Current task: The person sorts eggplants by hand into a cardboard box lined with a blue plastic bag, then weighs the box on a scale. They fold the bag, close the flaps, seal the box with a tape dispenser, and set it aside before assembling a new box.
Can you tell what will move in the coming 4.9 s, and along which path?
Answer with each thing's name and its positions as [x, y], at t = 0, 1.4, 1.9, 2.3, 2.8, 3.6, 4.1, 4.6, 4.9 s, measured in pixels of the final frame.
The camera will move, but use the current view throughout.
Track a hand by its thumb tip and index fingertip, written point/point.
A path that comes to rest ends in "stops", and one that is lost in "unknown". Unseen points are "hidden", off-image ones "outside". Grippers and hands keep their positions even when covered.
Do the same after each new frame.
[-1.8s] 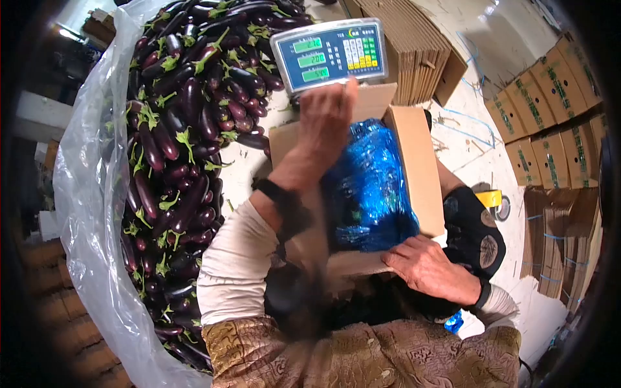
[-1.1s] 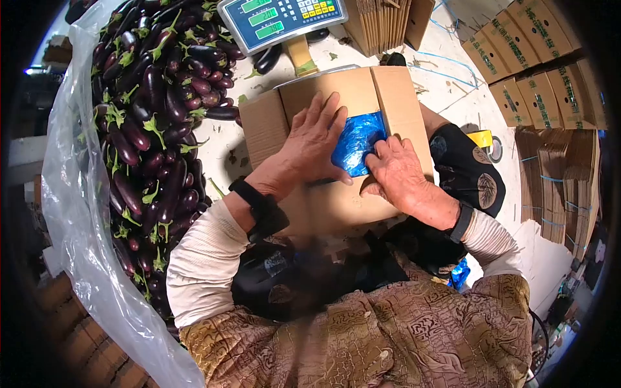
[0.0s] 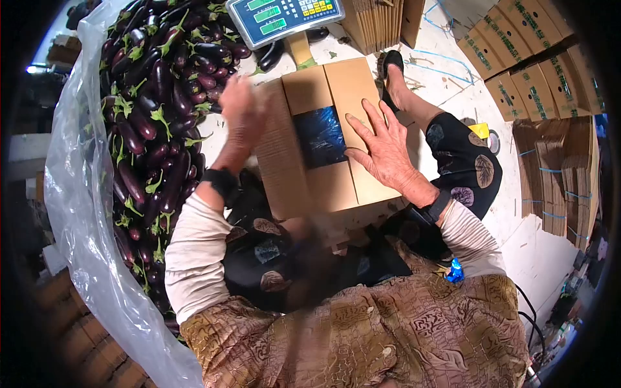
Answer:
cardboard box with green print: [328, 139] [341, 136] [346, 134] [344, 134] stops
yellow tape dispenser: [478, 130] [478, 130] [478, 130] [465, 135] [477, 148] [382, 86] [344, 96] [322, 124] [326, 123]
left hand: [270, 95]/[256, 83] [342, 124]/[342, 85] [336, 127]/[348, 84] [340, 129]/[349, 83] [338, 129]/[353, 80] [284, 62]/[321, 75] [304, 89]/[307, 103] [245, 144]/[250, 151] [245, 141]/[250, 151]
right hand: [351, 153]/[352, 117] [536, 171]/[532, 166] [488, 159]/[496, 147] [475, 135]/[473, 126] [480, 156]/[475, 142] [403, 118]/[390, 75] [379, 117]/[353, 80] [369, 127]/[341, 102] [377, 125]/[344, 100]

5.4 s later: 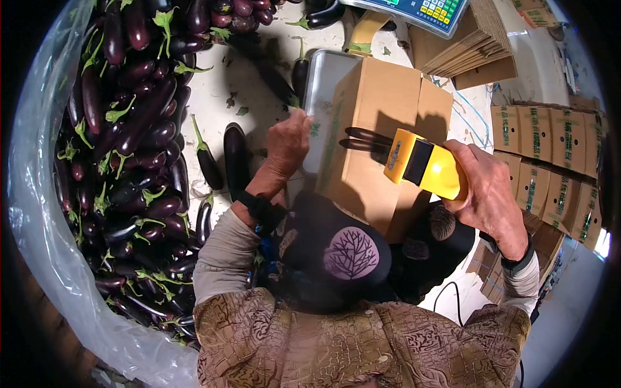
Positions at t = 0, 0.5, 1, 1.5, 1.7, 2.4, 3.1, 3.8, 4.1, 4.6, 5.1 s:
cardboard box with green print: [386, 147] [387, 149] [407, 156] [410, 158] [413, 167] [406, 157] [374, 153] [382, 144] [379, 144] [375, 143] [369, 140]
yellow tape dispenser: [425, 166] [421, 159] [441, 164] [449, 162] [448, 164] [477, 177] [450, 170] [445, 146] [393, 128] [459, 181] [434, 169]
left hand: [310, 117]/[304, 123] [330, 131]/[325, 125] [406, 68]/[405, 37] [431, 107]/[447, 88] [438, 104]/[437, 91] [428, 91]/[421, 82] [340, 126]/[341, 108] [321, 91]/[329, 95] [347, 95]/[346, 89] [338, 85]/[332, 82] [329, 87]/[326, 90]
right hand: [461, 191]/[450, 150] [453, 187]/[446, 144] [452, 188]/[455, 148] [452, 184]/[460, 150] [457, 176]/[457, 143] [479, 192]/[481, 165] [445, 184]/[450, 163] [451, 171]/[454, 143] [408, 150]/[414, 127] [463, 198]/[470, 178] [429, 183]/[438, 164]

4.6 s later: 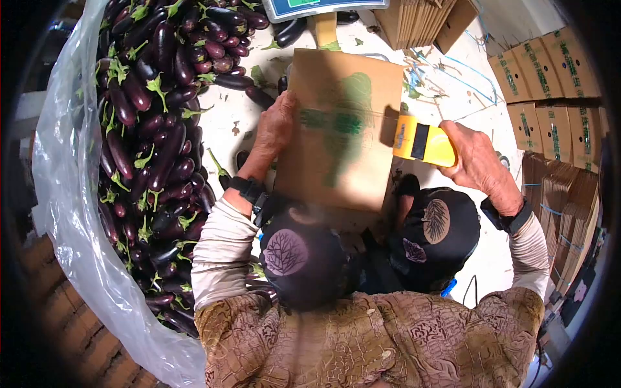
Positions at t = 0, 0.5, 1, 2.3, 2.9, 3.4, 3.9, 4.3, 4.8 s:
cardboard box with green print: [340, 131] [340, 132] [365, 140] [318, 121] [316, 123] [316, 122] [356, 127] [386, 147] [327, 153]
yellow tape dispenser: [423, 142] [412, 141] [439, 145] [396, 139] [433, 154] [386, 132] [458, 132] [462, 118] [374, 99]
left hand: [290, 93]/[294, 90] [286, 97]/[295, 98] [313, 97]/[333, 106] [264, 96]/[271, 91] [266, 89]/[268, 99] [266, 90]/[270, 97] [352, 123]/[342, 79] [379, 142]/[388, 110] [285, 166]/[295, 162]
right hand: [447, 160]/[446, 136] [419, 154]/[422, 133] [450, 158]/[452, 133] [418, 154]/[421, 130] [437, 165]/[445, 147] [409, 134]/[407, 121] [456, 122]/[455, 117] [473, 103]/[461, 102] [378, 88]/[366, 82]

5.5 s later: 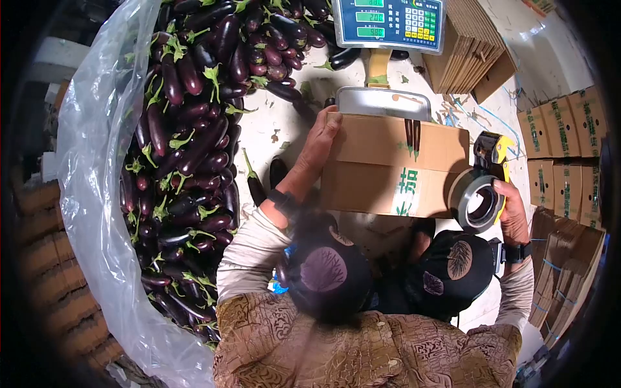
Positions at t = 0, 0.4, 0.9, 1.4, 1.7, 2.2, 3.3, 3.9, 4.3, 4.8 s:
yellow tape dispenser: [482, 184] [476, 193] [456, 152] [418, 149] [397, 157] [401, 164] [388, 162] [393, 163] [396, 163] [410, 163]
left hand: [337, 114]/[338, 109] [340, 108]/[351, 117] [361, 103]/[379, 108] [376, 134]/[388, 147] [353, 140]/[359, 149] [268, 137]/[271, 147] [332, 153]/[328, 156] [327, 119]/[339, 119] [348, 116]/[337, 105] [294, 169]/[304, 168]
right hand: [496, 182]/[481, 169] [485, 193]/[474, 172] [448, 192]/[461, 144] [416, 186]/[428, 143] [406, 189]/[416, 145] [417, 195]/[419, 153] [404, 183]/[402, 151] [409, 183]/[408, 150] [416, 181]/[418, 153] [420, 183]/[419, 146]

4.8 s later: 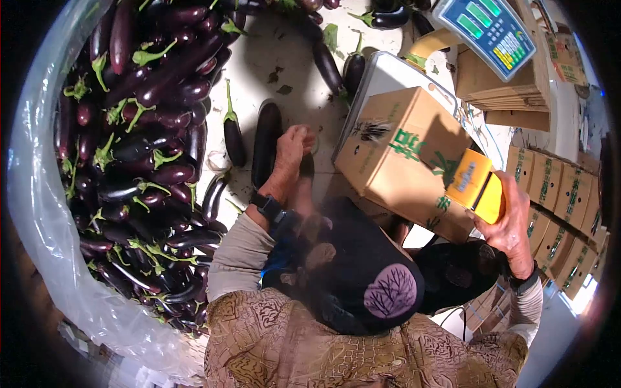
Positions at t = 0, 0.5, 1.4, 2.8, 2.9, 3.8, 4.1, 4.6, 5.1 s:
cardboard box with green print: [409, 160] [409, 160] [413, 164] [455, 188] [455, 187] [463, 191] [462, 190] [457, 198] [465, 195]
yellow tape dispenser: [475, 186] [483, 190] [478, 190] [504, 229] [501, 226] [468, 211] [484, 211] [482, 205] [452, 251]
left hand: [301, 126]/[309, 127] [311, 140]/[317, 139] [367, 87]/[374, 90] [432, 109]/[430, 79] [431, 108]/[429, 78] [441, 113]/[429, 79] [439, 111]/[427, 78] [435, 112]/[430, 79] [442, 112]/[438, 81]
right hand: [478, 211]/[492, 176] [478, 213]/[496, 177] [478, 214]/[495, 174] [493, 236]/[503, 221] [487, 232]/[498, 218] [459, 224]/[469, 211] [462, 205]/[468, 191] [449, 189]/[450, 185] [440, 247]/[438, 238]

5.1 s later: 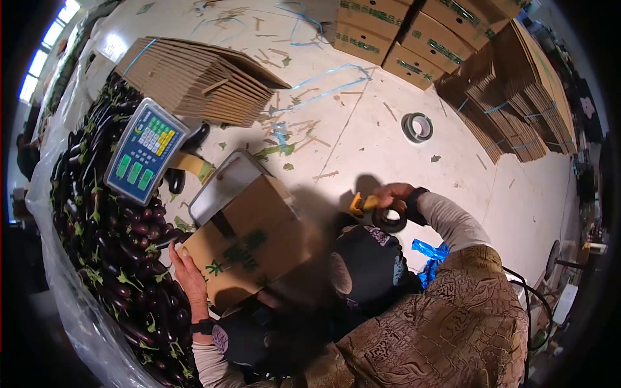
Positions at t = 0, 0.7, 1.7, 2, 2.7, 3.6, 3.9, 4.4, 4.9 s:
cardboard box with green print: [247, 244] [253, 239] [249, 241] [255, 247] [265, 232] [394, 157] [393, 150] [400, 143] [408, 106]
yellow tape dispenser: [380, 210] [411, 217] stops
roll of tape: [417, 127] [418, 125] [449, 211] [454, 234] [454, 234] [454, 234] [454, 234] [454, 234] hidden
left hand: [182, 251]/[170, 240] [182, 251]/[172, 240] [182, 249]/[171, 241] [182, 250]/[174, 242] [196, 233]/[186, 226] [328, 157]/[335, 169] [342, 171]/[338, 172] [369, 178]/[358, 158] [381, 141]/[365, 130]
right hand: [380, 212]/[372, 207] [415, 152]/[421, 129] [275, 190]/[267, 172] [292, 202]/[291, 190] [311, 188]/[305, 188] [445, 127]/[433, 135] [425, 144]/[441, 143] [394, 200]/[425, 164] [409, 156]/[435, 129]

